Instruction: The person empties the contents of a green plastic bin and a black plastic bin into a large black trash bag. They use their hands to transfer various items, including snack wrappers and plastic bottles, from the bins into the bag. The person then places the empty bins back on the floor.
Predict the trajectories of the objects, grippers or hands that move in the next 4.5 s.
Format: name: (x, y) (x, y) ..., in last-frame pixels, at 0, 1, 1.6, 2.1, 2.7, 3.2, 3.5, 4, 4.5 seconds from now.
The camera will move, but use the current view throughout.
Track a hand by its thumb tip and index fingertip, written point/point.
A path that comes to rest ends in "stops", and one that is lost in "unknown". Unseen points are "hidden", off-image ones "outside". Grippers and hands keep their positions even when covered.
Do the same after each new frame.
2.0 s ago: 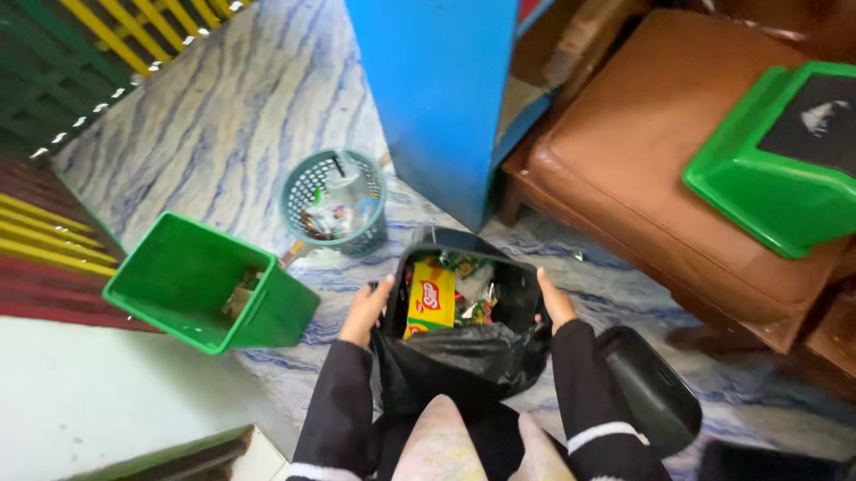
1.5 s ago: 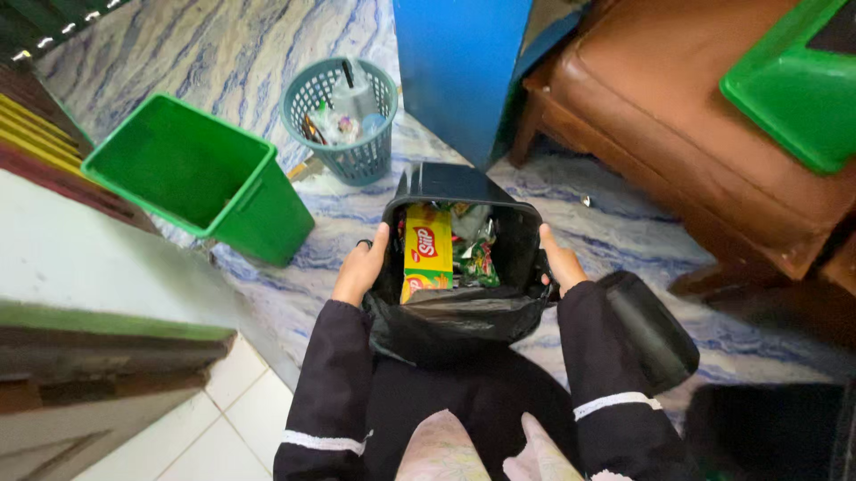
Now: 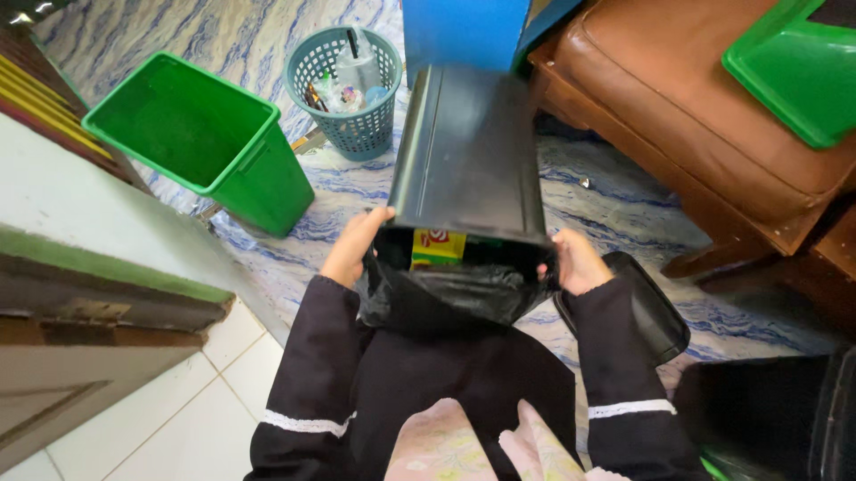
black plastic bin: (468, 167) (482, 94) (483, 87) (476, 75) (472, 81) (478, 76) (482, 65) (490, 69) (568, 54)
black trash bag: (448, 297) (467, 284) (465, 297) (460, 292) (456, 292) (452, 297) (451, 279) (451, 287) (450, 258)
yellow snack wrapper: (437, 244) (449, 237) (450, 239) (458, 244) (466, 250) (469, 251) hidden hidden hidden
left hand: (387, 209)/(393, 217) (375, 177)/(383, 175) (370, 171)/(379, 170) (370, 173)/(379, 168) (374, 179)/(378, 166) (366, 172)/(371, 196) (369, 175)/(369, 166) (366, 173)/(368, 153) (359, 175)/(352, 137)
right hand: (556, 236)/(538, 238) (579, 213)/(561, 178) (586, 207)/(569, 168) (577, 201)/(552, 168) (563, 197)/(551, 178) (558, 218)/(554, 184) (557, 208)/(550, 171) (551, 222)/(557, 184) (583, 202)/(590, 185)

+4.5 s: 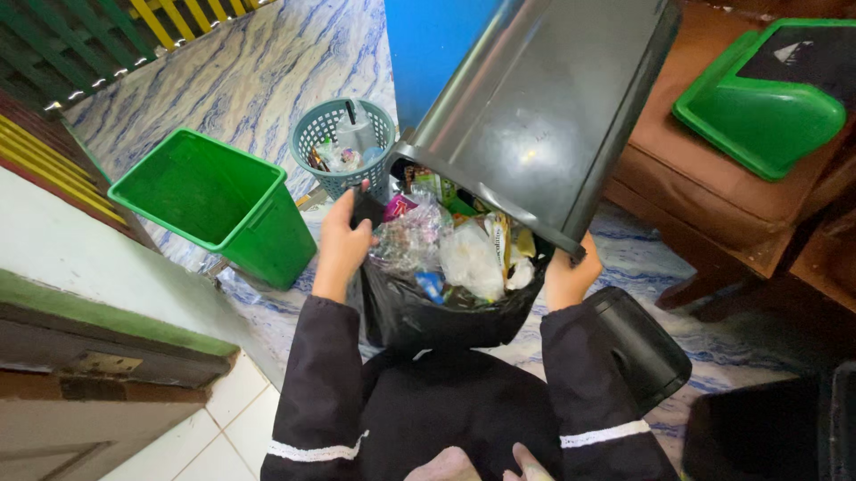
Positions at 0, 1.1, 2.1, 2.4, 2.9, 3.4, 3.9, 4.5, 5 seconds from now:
black plastic bin: (542, 118) (525, 122) (572, 110) (583, 112) (598, 101) (607, 96) (632, 102) (541, 145) (528, 163)
black trash bag: (448, 297) (452, 299) (474, 298) (478, 294) (477, 284) (477, 288) (484, 278) (472, 317) (452, 321)
crumpled clear plastic bag: hidden hidden hidden hidden (544, 240) (525, 237) (503, 226) (466, 275) (446, 280)
left hand: (362, 222)/(356, 189) (353, 151)/(370, 145) (396, 160)/(408, 168) (403, 148)/(411, 159) (396, 139)/(405, 154) (403, 158)/(404, 157) (401, 168)/(383, 150) (434, 221)/(414, 197) (445, 293)/(396, 241)
right hand: (567, 241)/(571, 226) (573, 245)/(574, 233) (601, 246)/(598, 235) (613, 247)/(609, 237) (620, 232)/(613, 226) (625, 224)/(624, 222) (631, 220)/(635, 217) (590, 240)/(596, 242) (554, 248)/(554, 251)

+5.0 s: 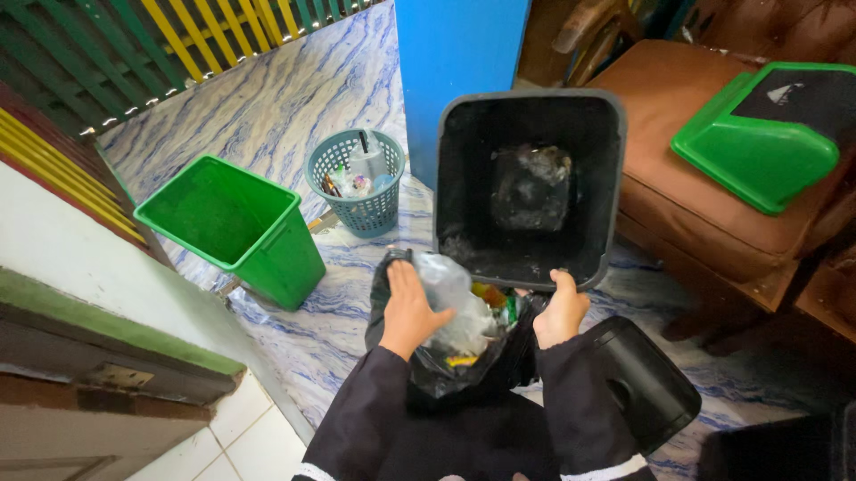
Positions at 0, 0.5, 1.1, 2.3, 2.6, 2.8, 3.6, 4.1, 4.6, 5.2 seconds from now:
black plastic bin: (528, 187) (533, 220) (542, 231) (534, 221) stops
black trash bag: (457, 341) (445, 339) (449, 326) (455, 323) (459, 315) (469, 320) (487, 329) stops
black swing lid: (642, 385) (642, 385) (642, 385) (642, 385) (642, 385) (642, 385) (642, 385) (642, 385) (638, 388) (672, 364)
crumpled clear plastic bag: (452, 301) (447, 295) (459, 298) (454, 326) (453, 312) (465, 296) (478, 314) (488, 327) stops
left hand: (451, 313)/(403, 262) (440, 310)/(404, 268) (451, 317)/(423, 272) (397, 289)/(390, 262) (400, 269)/(388, 245) (385, 251)/(369, 226) (493, 281)/(469, 259) (613, 385)/(605, 345) (589, 374)/(574, 354) (633, 349)/(608, 315)
right hand: (557, 269)/(557, 272) (544, 285)/(540, 286) (537, 275)/(532, 272) (475, 322)/(476, 306) (562, 283)/(554, 267) (595, 293)/(589, 289) (607, 352)/(601, 351) (633, 432)/(630, 434) (647, 443)/(666, 463) (705, 409)/(711, 433)

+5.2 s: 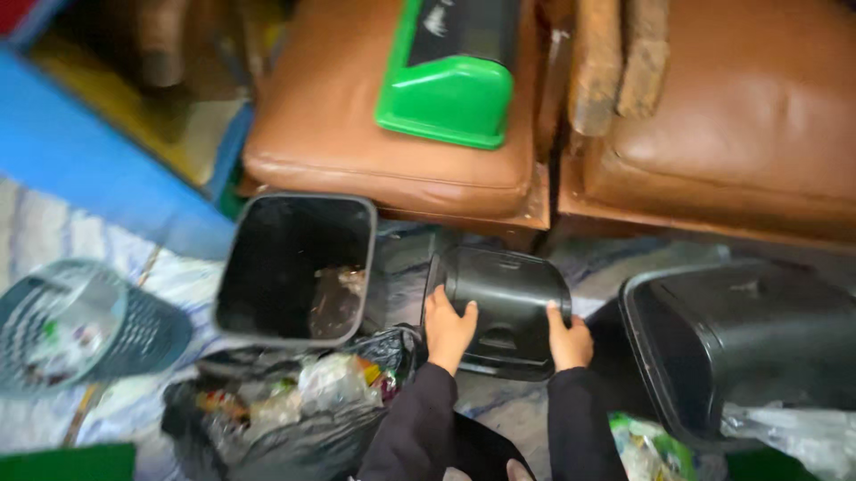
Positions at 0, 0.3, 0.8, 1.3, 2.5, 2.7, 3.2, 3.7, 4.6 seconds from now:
black plastic bin: (297, 270) (297, 270) (297, 270) (297, 270) (297, 270) (328, 294) (334, 305) (244, 350) outside
black swing lid: (499, 311) (479, 311) (318, 285) (295, 273) (322, 265) (325, 262) (332, 273) (242, 295) outside
left hand: (472, 304)/(440, 284) (448, 311)/(404, 286) (274, 296)/(224, 288) (319, 320)/(259, 317) (244, 306)/(244, 298) (249, 313)/(250, 298) (266, 323)/(271, 320) (169, 380)/(176, 369) outside
right hand: (552, 305)/(568, 315) (547, 286)/(557, 287) (390, 243)/(405, 224) (366, 182)/(368, 173) (393, 261)/(399, 223) (394, 258)/(418, 240) (408, 261)/(404, 252) (347, 265)/(337, 246) (226, 390)/(223, 391)

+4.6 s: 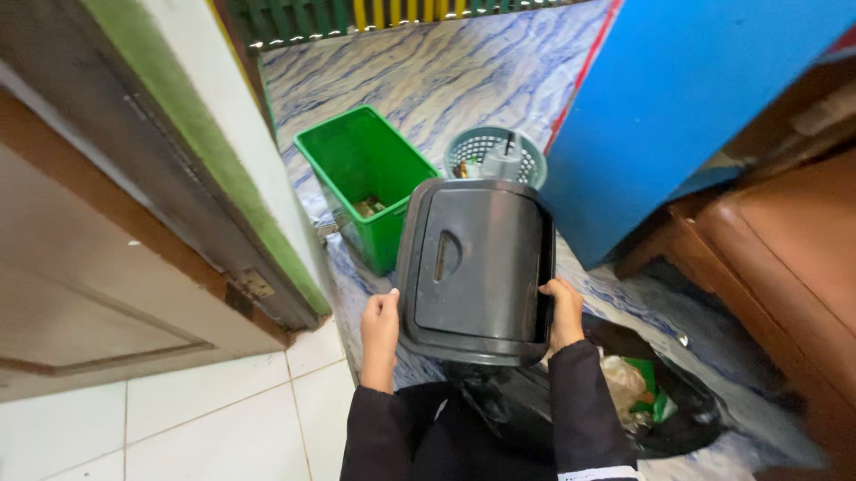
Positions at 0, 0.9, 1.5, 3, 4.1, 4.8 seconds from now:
black plastic bin: (476, 291) (435, 305) (424, 311) hidden hidden (431, 303)
black swing lid: (476, 270) (430, 287) (418, 284) hidden hidden (428, 290)
green lid with black flap: outside outside outside outside outside (815, 294)
left hand: (393, 291)/(397, 304) (358, 258)/(359, 262) (352, 328)/(352, 326) outside outside (725, 380)/(746, 345)
right hand: (547, 287)/(544, 286) (492, 282)/(487, 284) (496, 290)/(488, 295) outside outside (744, 349)/(826, 400)

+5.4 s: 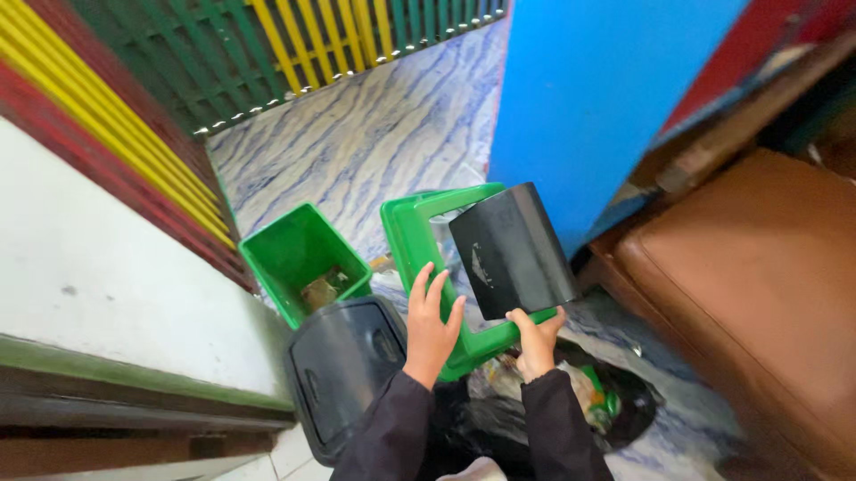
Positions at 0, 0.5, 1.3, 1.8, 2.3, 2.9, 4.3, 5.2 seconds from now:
green lid with black flap: (475, 274) (399, 258) (314, 247) (319, 231) (356, 235) (323, 243) (305, 263) (290, 263)
green plastic bin: (305, 265) (305, 265) (305, 265) (302, 278) (301, 287) (314, 306) stops
left hand: (462, 301)/(443, 274) (329, 259)/(303, 248) (288, 293)/(261, 296) (297, 282)/(269, 293) (328, 338)/(317, 325) (262, 296)/(269, 290) (297, 304)/(272, 306) (414, 286)/(388, 271)
right hand: (514, 316)/(551, 303) (456, 269)/(474, 232) (387, 240)/(410, 206) (390, 243)/(384, 240) (413, 229)/(404, 226) (388, 225)/(381, 228) (360, 274)/(370, 268) (446, 290)/(450, 278)

